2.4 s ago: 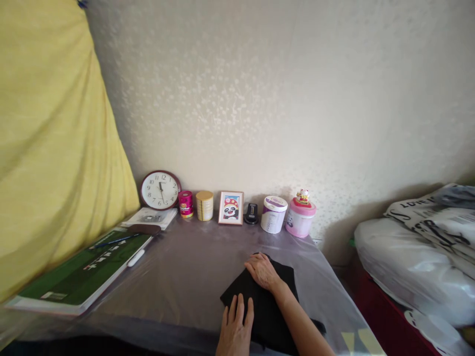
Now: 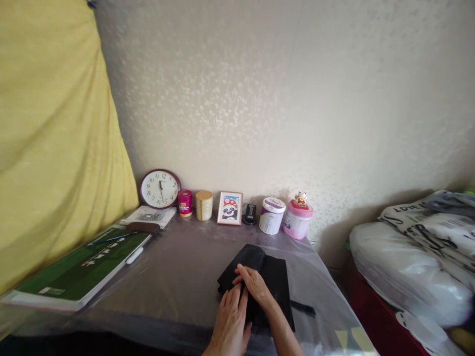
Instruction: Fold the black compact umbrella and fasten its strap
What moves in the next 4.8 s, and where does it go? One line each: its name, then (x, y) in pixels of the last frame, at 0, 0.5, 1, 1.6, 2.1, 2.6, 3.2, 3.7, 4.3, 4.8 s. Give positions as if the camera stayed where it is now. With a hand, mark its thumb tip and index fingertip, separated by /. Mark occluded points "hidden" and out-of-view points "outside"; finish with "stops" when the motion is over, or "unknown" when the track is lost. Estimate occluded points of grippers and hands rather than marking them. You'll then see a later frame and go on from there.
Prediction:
left hand: (246, 323)/(247, 289) (244, 329)/(245, 289) (242, 337)/(244, 289) (237, 320)/(245, 288) (234, 340)/(246, 287) (235, 344)/(245, 287) (242, 337)/(240, 294) (239, 320)/(238, 299) (245, 325)/(251, 289) (243, 323)/(251, 288)
right hand: (240, 263)/(234, 275) (240, 272)/(233, 280) (237, 268)/(233, 272) (255, 245)/(254, 244) (284, 274)/(285, 272) unknown

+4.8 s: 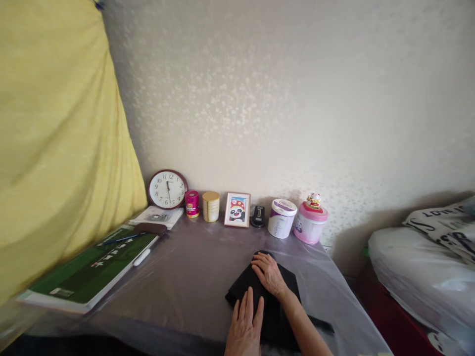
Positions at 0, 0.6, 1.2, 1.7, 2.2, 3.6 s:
black compact umbrella: (268, 298) (268, 297) (269, 298) (269, 293) (259, 285) (262, 295)
left hand: (252, 338)/(261, 299) (248, 337)/(253, 295) (246, 352)/(253, 295) (257, 341)/(252, 292) unknown
right hand: (255, 266)/(250, 264) (265, 259)/(261, 255) (299, 297)/(299, 294) (289, 290)/(290, 286) (255, 265)/(256, 261) (262, 253)/(258, 251)

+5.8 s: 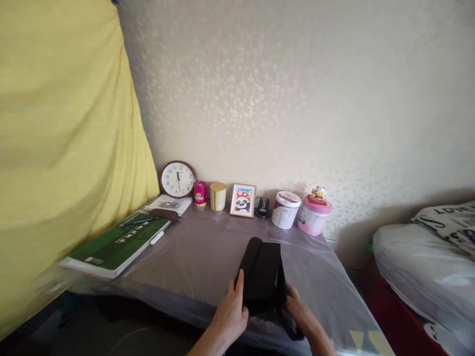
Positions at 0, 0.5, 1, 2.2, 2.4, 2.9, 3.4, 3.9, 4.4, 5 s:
left hand: (239, 309)/(240, 270) (240, 311)/(241, 271) (240, 314)/(239, 275) (245, 327)/(250, 277) (245, 321)/(250, 276) (237, 332)/(250, 277) (235, 327)/(249, 276) (235, 324)/(246, 275) (235, 323)/(243, 276) (234, 314)/(235, 280)
right hand: (282, 286)/(277, 281) (275, 266)/(275, 265) (244, 249)/(244, 244) (245, 256)/(240, 256) (250, 244)/(246, 244) (250, 248)/(246, 248) (286, 266)/(288, 264) (281, 278)/(285, 275) (265, 252)/(262, 247) (240, 248)/(242, 245)

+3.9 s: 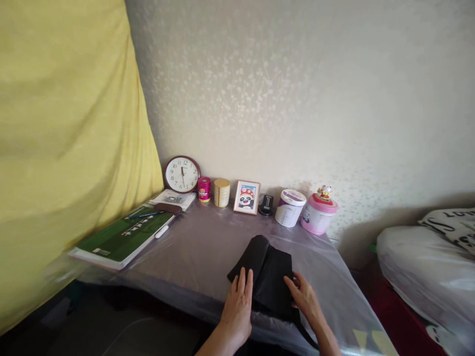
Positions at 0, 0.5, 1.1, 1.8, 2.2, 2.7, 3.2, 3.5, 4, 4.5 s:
left hand: (240, 319)/(251, 272) (240, 318)/(248, 273) (238, 309)/(239, 276) (244, 316)/(250, 276) (240, 319)/(248, 274) (239, 318)/(248, 272) (236, 314)/(245, 273) (236, 315)/(243, 273) (235, 313)/(241, 274) (238, 305)/(236, 277)
right hand: (286, 276)/(289, 274) (271, 250)/(267, 245) (245, 245)/(246, 242) (239, 261)/(235, 267) (249, 240)/(246, 245) (287, 252)/(287, 250) (284, 277)/(285, 274) (281, 267)/(278, 265) (254, 241)/(253, 240) (243, 245)/(242, 244)

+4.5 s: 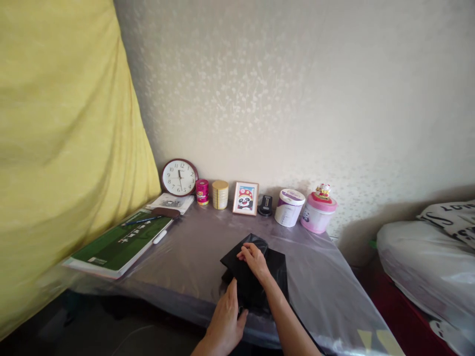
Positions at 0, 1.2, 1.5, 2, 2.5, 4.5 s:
black compact umbrella: (259, 274) (258, 278) (258, 276) (257, 274) (260, 274) (268, 280)
left hand: (240, 310)/(237, 280) (248, 319)/(245, 274) (247, 313)/(245, 274) (250, 314)/(248, 271) (244, 313)/(244, 264) (246, 309)/(242, 272)
right hand: (242, 247)/(241, 246) (252, 237)/(249, 240) (250, 248)/(247, 247) (249, 253)/(246, 250) (276, 254)/(273, 250) unknown

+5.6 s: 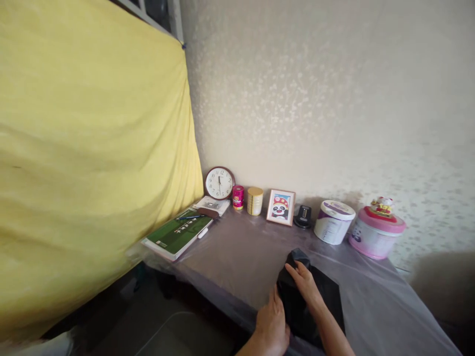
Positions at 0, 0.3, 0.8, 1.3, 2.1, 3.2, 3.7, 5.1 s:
left hand: (282, 330)/(277, 285) (283, 338)/(276, 292) (276, 337)/(290, 290) (271, 335)/(284, 291) (269, 332)/(283, 290) (271, 331)/(277, 289) (279, 331)/(274, 294) (271, 341)/(280, 289)
right hand: (285, 263)/(286, 261) (283, 264)/(284, 262) (279, 265)/(275, 270) (279, 276)/(272, 279) (310, 254)/(305, 254) (298, 262)/(296, 261) (283, 262)/(286, 258) (283, 257)/(279, 262)

